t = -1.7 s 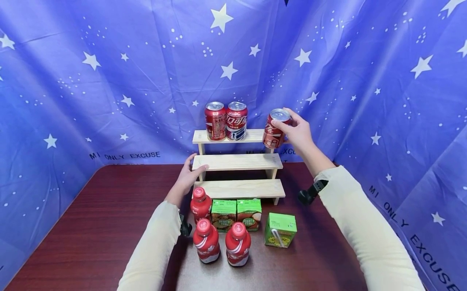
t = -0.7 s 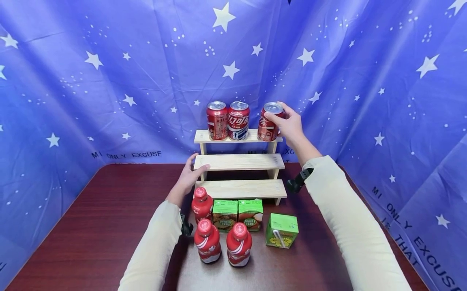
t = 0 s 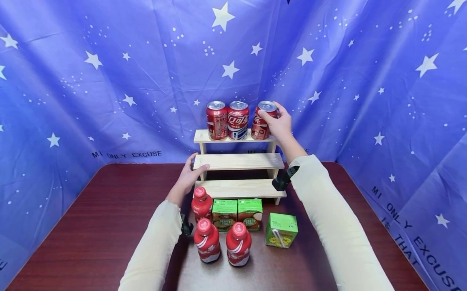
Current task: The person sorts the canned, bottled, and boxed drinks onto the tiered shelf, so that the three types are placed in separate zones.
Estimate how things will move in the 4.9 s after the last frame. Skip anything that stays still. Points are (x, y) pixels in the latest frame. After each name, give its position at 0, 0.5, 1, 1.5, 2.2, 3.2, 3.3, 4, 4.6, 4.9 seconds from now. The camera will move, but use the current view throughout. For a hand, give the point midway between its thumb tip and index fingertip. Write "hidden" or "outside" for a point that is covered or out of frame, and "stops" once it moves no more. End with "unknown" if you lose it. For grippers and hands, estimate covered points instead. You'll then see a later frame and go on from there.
right hand: (270, 105) (267, 105) (266, 104) (267, 104) (272, 114) (283, 139) (285, 143) (285, 171) (285, 205) (287, 220)

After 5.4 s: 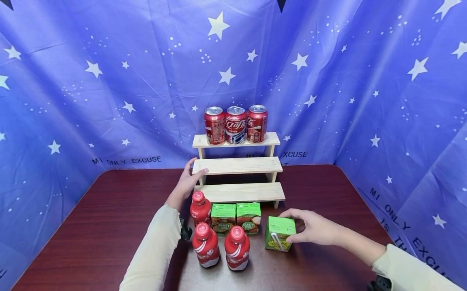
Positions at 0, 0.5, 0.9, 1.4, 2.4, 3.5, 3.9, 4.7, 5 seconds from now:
green and yellow drink carton with straw: (280, 234) (282, 232) (286, 221) (283, 204) (262, 177) (228, 158) (219, 156) stops
right hand: (286, 232) (286, 228) (292, 215) (291, 197) (267, 168) (231, 148) (221, 147) (221, 142) (222, 142)

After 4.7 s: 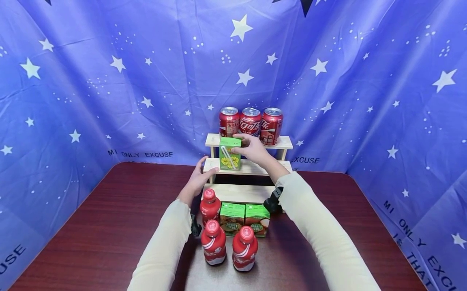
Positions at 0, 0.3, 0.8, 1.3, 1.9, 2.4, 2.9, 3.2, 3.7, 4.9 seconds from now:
green and red-brown drink carton: (257, 220) (257, 220) (257, 220) (257, 220) (257, 220) (257, 220) (257, 220) (257, 221) (257, 220) (269, 213)
right hand: (235, 143) (236, 142) (242, 144) (248, 154) (256, 177) (267, 197) (268, 215) (266, 216) (265, 214) (279, 206)

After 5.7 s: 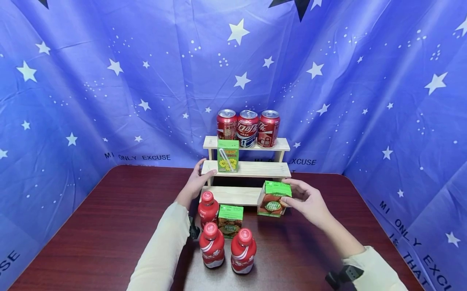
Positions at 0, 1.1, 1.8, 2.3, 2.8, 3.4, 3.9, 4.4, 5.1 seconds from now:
green and red-brown drink carton: (274, 199) (271, 174) (265, 164) (260, 159) (256, 157) (252, 156) stops
right hand: (287, 192) (283, 165) (276, 153) (269, 148) (266, 146) (262, 144) (261, 144) (266, 151) (262, 175)

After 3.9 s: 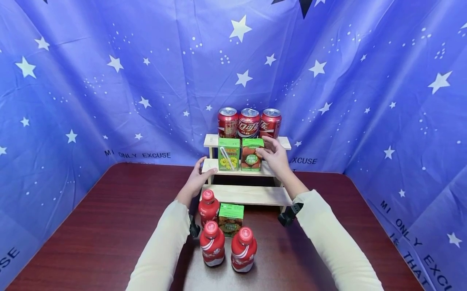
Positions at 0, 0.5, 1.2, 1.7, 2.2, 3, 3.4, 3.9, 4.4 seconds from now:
green drink carton with brown pattern: (231, 219) (231, 219) (231, 219) (231, 219) (231, 219) (231, 219) (237, 217) (248, 210) (259, 200)
right hand: (263, 142) (267, 150) (263, 174) (254, 196) (244, 211) (239, 215) (245, 210) (257, 202) (271, 192)

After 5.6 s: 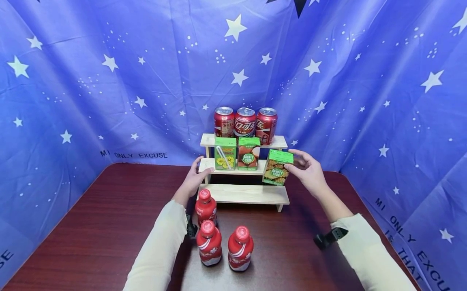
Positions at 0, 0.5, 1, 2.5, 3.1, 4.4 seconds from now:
green drink carton with brown pattern: (277, 167) (278, 160) (277, 155) (273, 153) stops
right hand: (290, 157) (291, 150) (290, 146) (285, 140) (288, 145) (276, 190)

